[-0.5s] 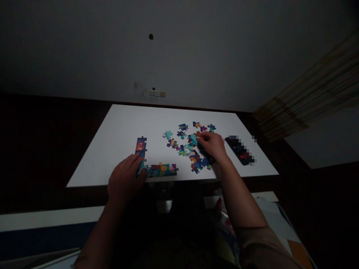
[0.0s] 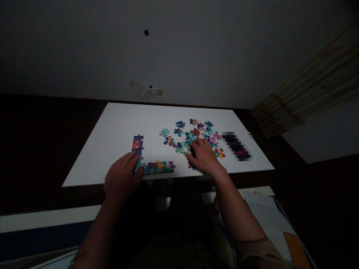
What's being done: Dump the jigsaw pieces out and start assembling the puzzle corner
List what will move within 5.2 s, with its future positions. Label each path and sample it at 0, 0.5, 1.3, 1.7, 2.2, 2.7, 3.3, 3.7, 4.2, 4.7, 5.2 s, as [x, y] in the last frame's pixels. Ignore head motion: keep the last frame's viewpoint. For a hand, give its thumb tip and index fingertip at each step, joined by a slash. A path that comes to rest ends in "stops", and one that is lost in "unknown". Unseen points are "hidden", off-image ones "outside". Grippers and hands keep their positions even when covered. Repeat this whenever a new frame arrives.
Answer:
pale green jigsaw piece: [180, 148] [177, 156] stops
dark blue corner jigsaw piece: hidden hidden [193, 152] [193, 152] [193, 152] [193, 152] [190, 151] [148, 132] [127, 131] stops
left hand: [140, 167]/[141, 156] [138, 172]/[141, 159] [135, 169]/[137, 158] [186, 180]/[188, 168] [198, 171]/[198, 158] [196, 174]/[197, 162] [124, 163]/[123, 148] [122, 164]/[122, 150] [121, 164]/[120, 150] [122, 163]/[123, 150] [127, 161]/[126, 148]
right hand: [188, 154]/[188, 147] [183, 155]/[183, 152] [190, 184]/[188, 176] [200, 181]/[199, 171] [207, 182]/[203, 175] [205, 167]/[202, 161] [188, 154]/[194, 149] [145, 134]/[144, 128] [127, 132]/[122, 129] [137, 122]/[134, 119] [218, 166]/[216, 161]

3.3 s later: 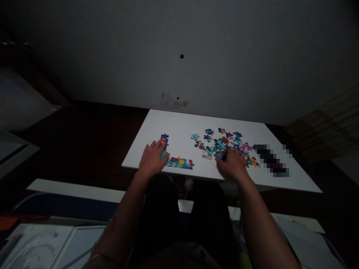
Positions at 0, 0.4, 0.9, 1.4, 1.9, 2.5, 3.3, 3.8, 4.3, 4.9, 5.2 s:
dark blue corner jigsaw piece: [220, 155] [185, 133] [165, 131] stops
orange and blue jigsaw piece: [228, 165] [228, 165] [228, 165] [228, 165] [228, 165] [232, 164] [200, 145] [171, 140] [169, 144] [169, 144] [182, 143]
right hand: [219, 157]/[224, 154] [185, 134]/[183, 129] [167, 132]/[164, 129] [179, 123]/[177, 120] [253, 171]/[250, 166] [235, 167]/[242, 163] [205, 147]/[206, 143] [173, 139]/[173, 139] [170, 142]/[172, 142] [167, 142]/[171, 142] [185, 140]/[186, 140]

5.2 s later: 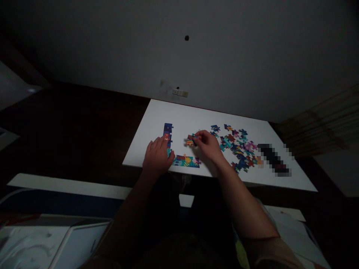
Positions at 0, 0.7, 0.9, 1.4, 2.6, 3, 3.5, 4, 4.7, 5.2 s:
orange and blue jigsaw piece: [190, 141] [254, 163] [236, 165] [223, 165] [223, 165] [223, 165] [223, 165] [223, 165] [221, 171] [188, 138]
navy jigsaw piece with red patch: hidden [237, 166] [237, 167] [238, 167] [175, 132] stops
right hand: [195, 138]/[195, 137] [267, 168]/[265, 165] [249, 168]/[246, 164] [243, 176]/[243, 167] [177, 132]/[178, 132] [174, 133]/[175, 134] [190, 128]/[185, 127] [247, 170]/[242, 162] [231, 182]/[227, 175] [193, 143]/[189, 140]

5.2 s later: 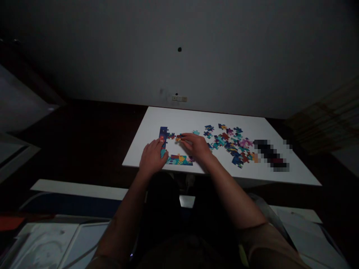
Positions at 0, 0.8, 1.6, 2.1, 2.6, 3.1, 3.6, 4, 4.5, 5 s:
orange and blue jigsaw piece: [180, 138] [176, 137] [172, 142] [194, 146] [222, 161] stops
left hand: [166, 152]/[166, 141] [164, 152]/[164, 142] [164, 152]/[164, 141] [165, 151]/[165, 141] [169, 151]/[168, 141] [168, 148]/[167, 139] [170, 146]/[169, 136] [171, 144]/[168, 132] [172, 143]/[170, 134] [173, 144]/[170, 134]
right hand: [183, 142]/[179, 140] [179, 140]/[176, 134] [171, 146]/[168, 138] [196, 151]/[194, 141] [230, 166]/[226, 160] [228, 166]/[223, 161] [227, 167]/[225, 163] [246, 165]/[240, 163] [255, 165]/[252, 159] [244, 157]/[247, 152]

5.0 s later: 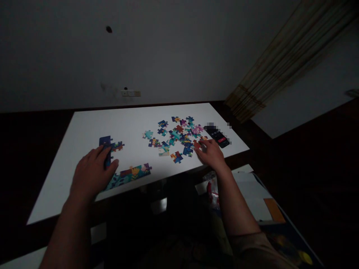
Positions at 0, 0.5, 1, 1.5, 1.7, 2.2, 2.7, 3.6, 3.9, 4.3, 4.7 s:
red-orange jigsaw piece: [199, 143] [202, 145] [174, 144] [124, 154] [122, 155] [119, 155] stops
left hand: [116, 160]/[110, 148] [114, 161]/[109, 149] [110, 165]/[108, 151] [100, 166]/[103, 152] [101, 167]/[103, 152] [101, 166]/[102, 153] [104, 164]/[105, 153] [107, 164]/[109, 158] [108, 164]/[111, 152] [114, 162]/[114, 152] [113, 163]/[113, 152]
right hand: [197, 148]/[199, 142] [204, 147]/[207, 144] [171, 147]/[172, 137] [120, 154]/[115, 151] [117, 157]/[112, 153] [114, 157]/[113, 151] [115, 157]/[120, 152] [123, 157]/[119, 155] [174, 147]/[166, 144] [181, 165]/[179, 153] [178, 164]/[176, 156]

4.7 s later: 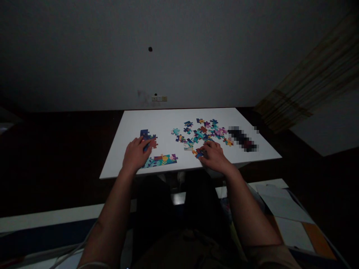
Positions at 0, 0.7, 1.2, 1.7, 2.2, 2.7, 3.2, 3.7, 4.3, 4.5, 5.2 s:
orange and blue jigsaw piece: [200, 153] [197, 157] [185, 149] [159, 143] stops
right hand: [201, 157]/[200, 151] [198, 160]/[195, 155] [183, 149]/[184, 145] [157, 143]/[158, 140] [159, 143]/[158, 143] [157, 146]/[155, 143] [157, 147]/[155, 143] [159, 145]/[155, 142] [159, 148]/[155, 144] [164, 142]/[160, 138] [225, 146]/[221, 143]

